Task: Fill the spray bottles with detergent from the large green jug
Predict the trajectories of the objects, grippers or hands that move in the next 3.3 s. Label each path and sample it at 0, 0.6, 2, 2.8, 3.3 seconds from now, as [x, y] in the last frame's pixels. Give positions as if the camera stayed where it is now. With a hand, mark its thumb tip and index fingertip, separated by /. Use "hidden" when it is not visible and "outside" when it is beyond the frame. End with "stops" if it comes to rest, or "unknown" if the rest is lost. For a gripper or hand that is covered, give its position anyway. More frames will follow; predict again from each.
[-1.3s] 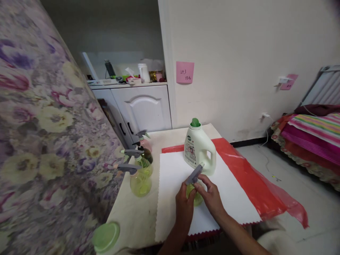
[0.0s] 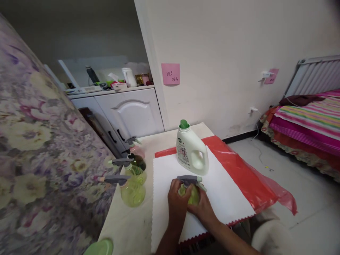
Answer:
small yellow spray bottle with green trigger: [190, 195] [190, 203] [187, 214] [188, 217] [195, 196]
left hand: [189, 186]/[187, 186] [186, 187]/[187, 182] [179, 191]/[180, 186] [182, 196]/[185, 187] [196, 202]/[190, 184]
right hand: [186, 203]/[190, 182] [188, 219]/[188, 185] [189, 225]/[184, 197] [195, 235]/[184, 195] [193, 213]/[197, 185]

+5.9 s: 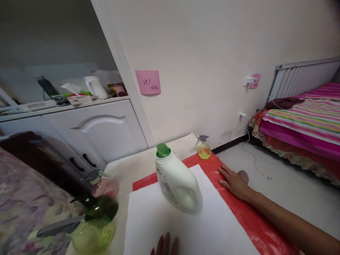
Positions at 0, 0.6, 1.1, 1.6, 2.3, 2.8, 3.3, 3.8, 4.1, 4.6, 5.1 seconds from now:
yellow-green spray bottle body: [89, 238] [89, 238] [89, 238] [89, 238] outside outside outside outside outside outside outside
gray spray head with peach trigger: [59, 227] [59, 227] [59, 227] [59, 227] outside [157, 229] outside outside outside outside outside
right hand: [221, 181]/[218, 170] [238, 222]/[230, 204] outside outside outside outside/[181, 251] outside unknown

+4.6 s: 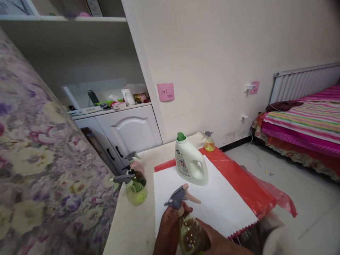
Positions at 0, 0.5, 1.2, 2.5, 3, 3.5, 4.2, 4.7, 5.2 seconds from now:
yellow-green spray bottle body: [192, 235] [193, 234] [194, 237] [192, 238] [196, 229] [198, 214] [195, 206] [187, 201] [186, 200]
gray spray head with peach trigger: [178, 198] [176, 196] [174, 197] [141, 200] [136, 195] [158, 191] [159, 197] stops
left hand: [177, 209]/[184, 207] [179, 208]/[183, 202] [178, 207]/[184, 202] [148, 203]/[147, 198] [137, 202]/[139, 193] [163, 197]/[162, 195] [160, 205]/[161, 201] [160, 208]/[157, 198] [183, 205]/[176, 193]
right hand: outside/[183, 225] outside/[187, 222] outside/[186, 224] outside/[189, 228] outside/[194, 216] [203, 237]/[199, 205] [194, 221]/[194, 194] [187, 214]/[188, 188] [186, 212]/[190, 186]

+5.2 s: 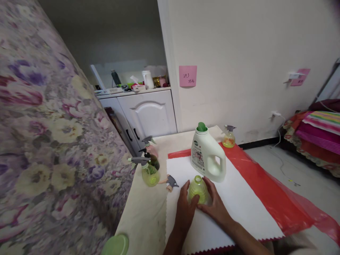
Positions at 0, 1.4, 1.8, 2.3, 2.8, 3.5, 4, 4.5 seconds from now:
yellow-green spray bottle body: [198, 191] [199, 192] [199, 192] [197, 191] [198, 191] [198, 190] [197, 191] [197, 199]
large pale green detergent jug: [207, 154] [207, 155] [210, 156] [240, 177] [244, 179] [244, 179] [248, 182] [266, 209]
left hand: [195, 196]/[189, 182] [202, 208]/[191, 183] [203, 209]/[191, 183] [202, 206]/[190, 182] [199, 190]/[194, 175] [201, 182]/[202, 176] [201, 182]/[203, 176] [201, 188]/[204, 183]
right hand: [198, 203]/[205, 178] [217, 153]/[220, 163] [222, 152]/[224, 164] [260, 174]/[263, 191] [266, 183]/[269, 201] [268, 184]/[269, 203] [263, 174]/[280, 197] [264, 196]/[278, 204]

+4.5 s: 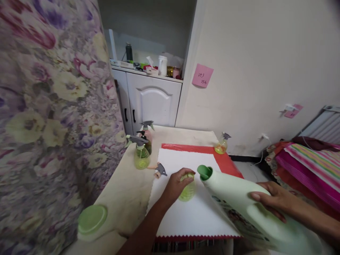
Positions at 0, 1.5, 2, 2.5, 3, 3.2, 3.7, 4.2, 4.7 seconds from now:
large pale green detergent jug: [247, 205] hidden [247, 190] stops

